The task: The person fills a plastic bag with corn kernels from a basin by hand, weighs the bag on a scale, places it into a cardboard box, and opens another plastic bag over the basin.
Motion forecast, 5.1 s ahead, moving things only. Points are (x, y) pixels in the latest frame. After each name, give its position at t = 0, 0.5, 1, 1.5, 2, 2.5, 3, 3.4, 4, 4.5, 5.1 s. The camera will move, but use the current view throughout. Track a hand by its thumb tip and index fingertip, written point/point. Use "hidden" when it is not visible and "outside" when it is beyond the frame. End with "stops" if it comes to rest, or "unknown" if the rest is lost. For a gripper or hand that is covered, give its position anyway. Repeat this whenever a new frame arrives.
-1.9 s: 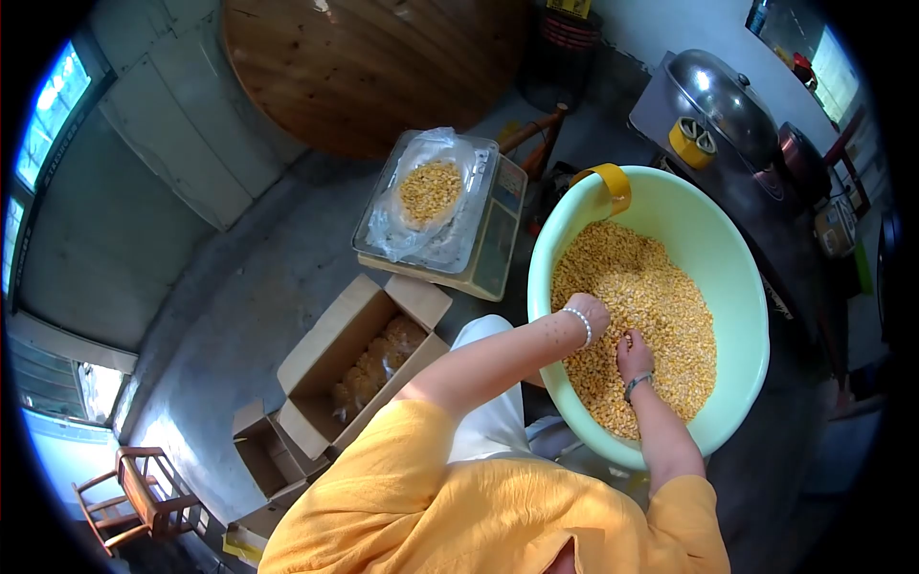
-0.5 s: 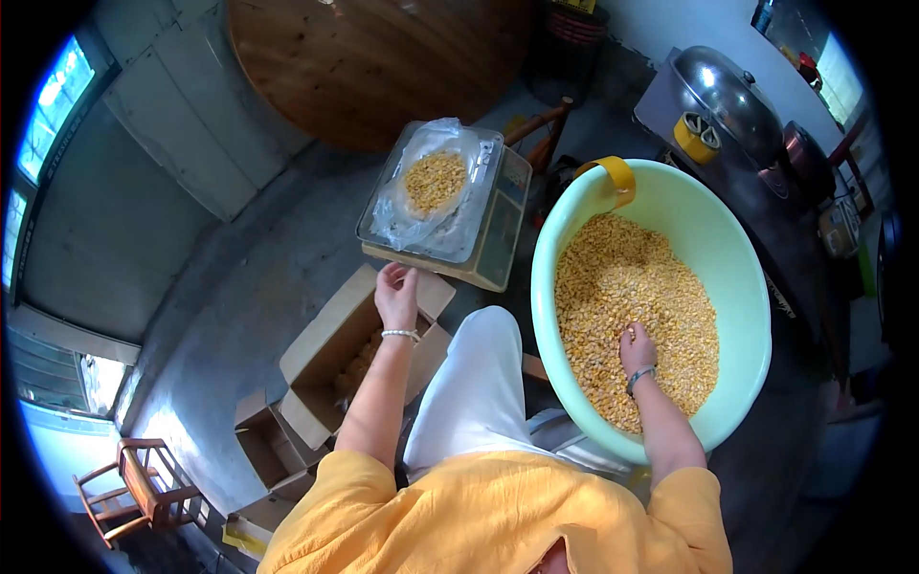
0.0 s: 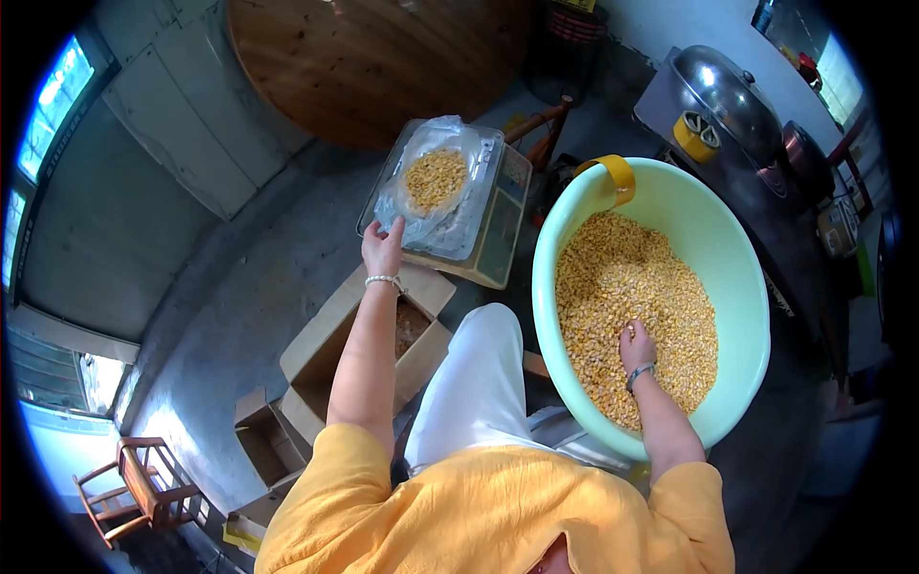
clear plastic bag of corn kernels: (434, 179) (436, 174) (418, 170) (456, 174) (519, 181) (627, 332) (619, 347) (626, 336) (620, 338) (628, 338) (639, 345)
left hand: (398, 218)/(379, 222) (402, 198)/(405, 199) (451, 140)/(446, 142) (449, 108)/(457, 116) (566, 55)/(565, 68) (674, 291)/(675, 295) (698, 320)/(697, 312) (648, 281)/(646, 272) (590, 274)/(595, 280) (658, 304)/(659, 298) (670, 332)/(674, 284)
right hand: (625, 329)/(629, 326) (625, 329)/(629, 326) (626, 328)/(628, 327) (626, 329)/(629, 325) (628, 335)/(627, 328) (647, 321)/(674, 286) (653, 335)/(645, 325) (698, 330)/(685, 333) (684, 308)/(674, 313) (650, 320)/(644, 317) (680, 320)/(656, 330)

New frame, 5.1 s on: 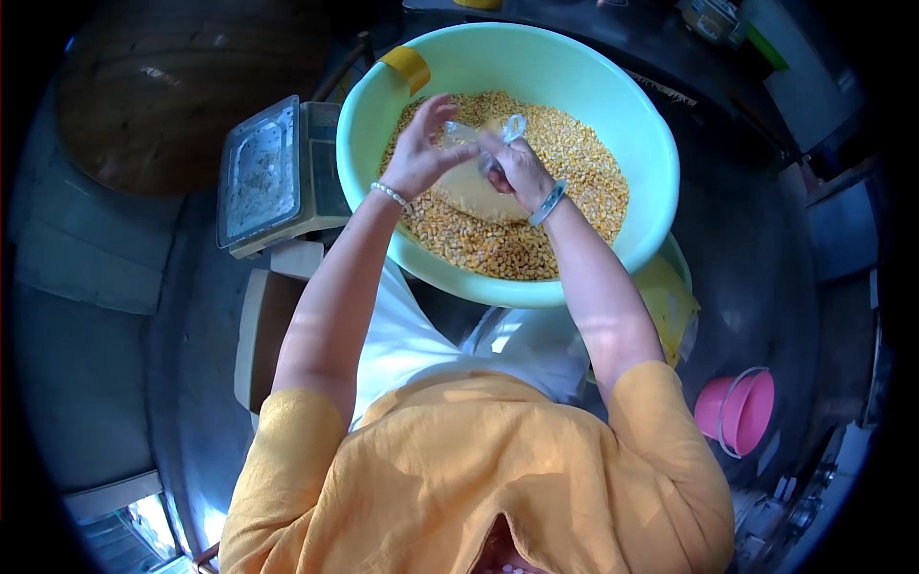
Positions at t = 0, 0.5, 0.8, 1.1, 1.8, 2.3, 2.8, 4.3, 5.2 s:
clear plastic bag of corn kernels: (481, 187) (493, 201) (489, 209) (487, 208) (480, 207) (484, 192) (487, 202) (505, 207) (329, 161)
left hand: (481, 148)/(460, 104) (482, 212)/(483, 189) (502, 189)/(502, 172) (482, 177)/(485, 172) (475, 175)/(486, 165) (459, 143)/(454, 141) (437, 164)/(433, 163) (513, 176)/(500, 169) (309, 98)/(315, 97)
right hand: (485, 130)/(474, 159) (486, 129)/(469, 160) (489, 132)/(473, 164) (490, 141)/(478, 168) (477, 162)/(471, 159) (503, 139)/(510, 149) (531, 165)/(537, 167) (488, 139)/(490, 149) (550, 115)/(534, 123)

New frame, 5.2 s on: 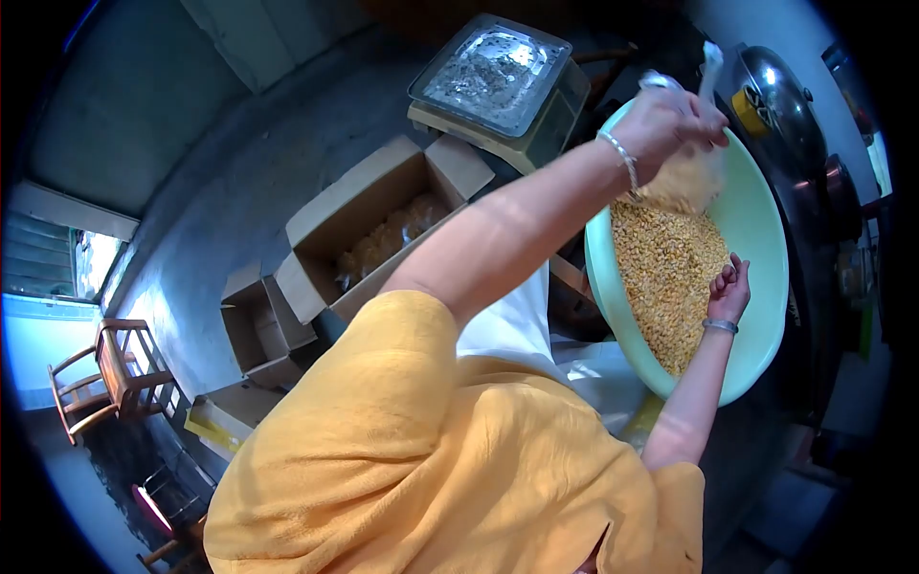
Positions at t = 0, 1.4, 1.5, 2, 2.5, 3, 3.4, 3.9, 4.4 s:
clear plastic bag of corn kernels: (681, 175) (370, 242) (374, 242) (395, 225) (391, 231) (383, 237) (380, 241) (389, 241) (384, 248)
left hand: (720, 130)/(718, 131) (367, 242)/(369, 237) (367, 238)/(368, 234) (386, 219)/(384, 215) (383, 230)/(380, 227) (365, 227)/(360, 228) (355, 231)/(353, 231) (376, 232)/(373, 236) (374, 233)/(373, 237)
right hand: (747, 262)/(732, 254) (707, 262)/(694, 265) (705, 264)/(693, 266) (689, 264)/(680, 266) (686, 265)/(676, 269) (678, 267)/(669, 272) stops

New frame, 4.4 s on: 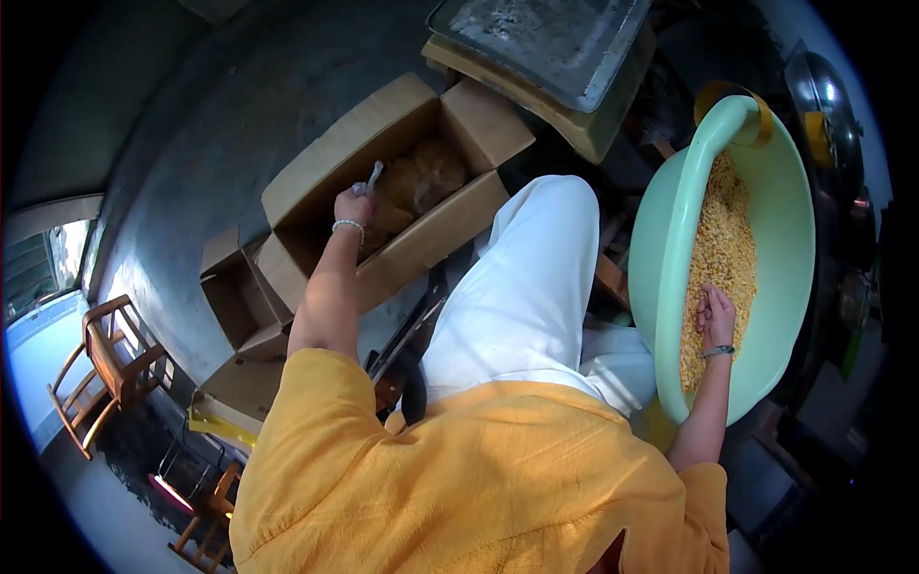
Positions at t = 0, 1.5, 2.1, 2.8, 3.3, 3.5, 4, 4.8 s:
left hand: (372, 198)/(372, 201) (403, 226)/(399, 225) (413, 208)/(415, 217) (405, 223)/(393, 228) (422, 209)/(404, 217) (442, 241)/(422, 224) (715, 358)/(724, 347) (666, 332)/(665, 301)
right hand: (713, 288)/(704, 287) (710, 289)/(701, 289) (710, 288)/(701, 287) (714, 284)/(707, 280) (711, 286)/(704, 284) (703, 295)/(694, 295) (671, 318)/(671, 301) (751, 397)/(752, 381)

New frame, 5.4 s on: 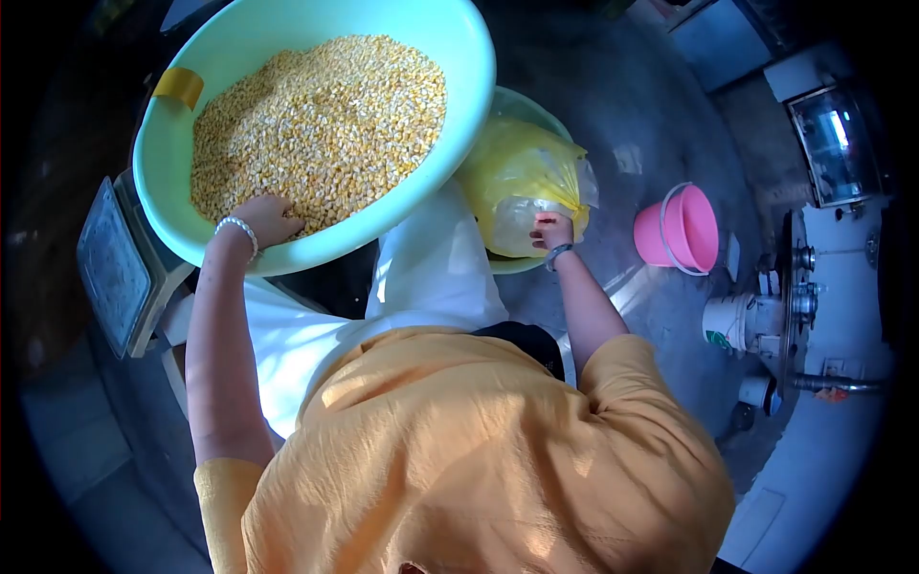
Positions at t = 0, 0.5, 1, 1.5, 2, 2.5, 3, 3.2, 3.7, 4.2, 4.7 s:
empty clear plastic bag: hidden (528, 211) (546, 203) (558, 187) (586, 185) (380, 29) (238, 162) (233, 167) (307, 153) (310, 161) (314, 160)
left hand: (300, 224)/(284, 219) (301, 221)/(285, 221) (301, 219)/(286, 218) (299, 218)/(287, 216) (298, 216)/(286, 213) (285, 177)/(273, 159) (217, 163)/(227, 162) (184, 172)/(194, 169) (242, 167)/(243, 172) (244, 167)/(245, 172) (261, 164)/(255, 172)
right hand: (533, 224)/(534, 218) (536, 203)/(537, 209) (569, 186)/(564, 183) (586, 164)/(582, 156) (630, 114)/(618, 109) outside (209, 175)/(229, 176) (282, 173)/(287, 169) (455, 110)/(433, 104) (521, 216)/(515, 204) (514, 201)/(511, 199)

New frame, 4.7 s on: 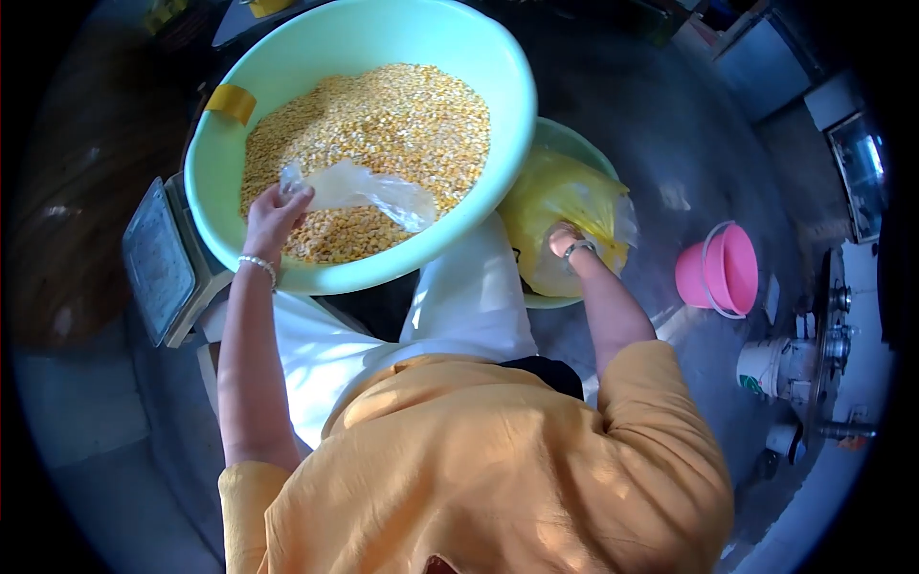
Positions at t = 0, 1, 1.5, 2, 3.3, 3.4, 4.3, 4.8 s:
empty clear plastic bag: (359, 189) (315, 190) (323, 182) (322, 199) (332, 190) (325, 187) (318, 187) (301, 187)
left hand: (308, 189)/(303, 196) (277, 186)/(282, 189) (288, 207)/(257, 163) (278, 202)/(282, 202) (325, 217)/(326, 197) (326, 231)/(323, 205) (303, 214)/(300, 206) (267, 184)/(238, 166)
right hand: (554, 237)/(553, 234) (328, 169)/(328, 160) (331, 132)/(334, 133) (322, 160)/(321, 157) (350, 160)/(316, 157) (347, 154)/(313, 153) (346, 178)/(337, 184) (317, 160)/(309, 160)

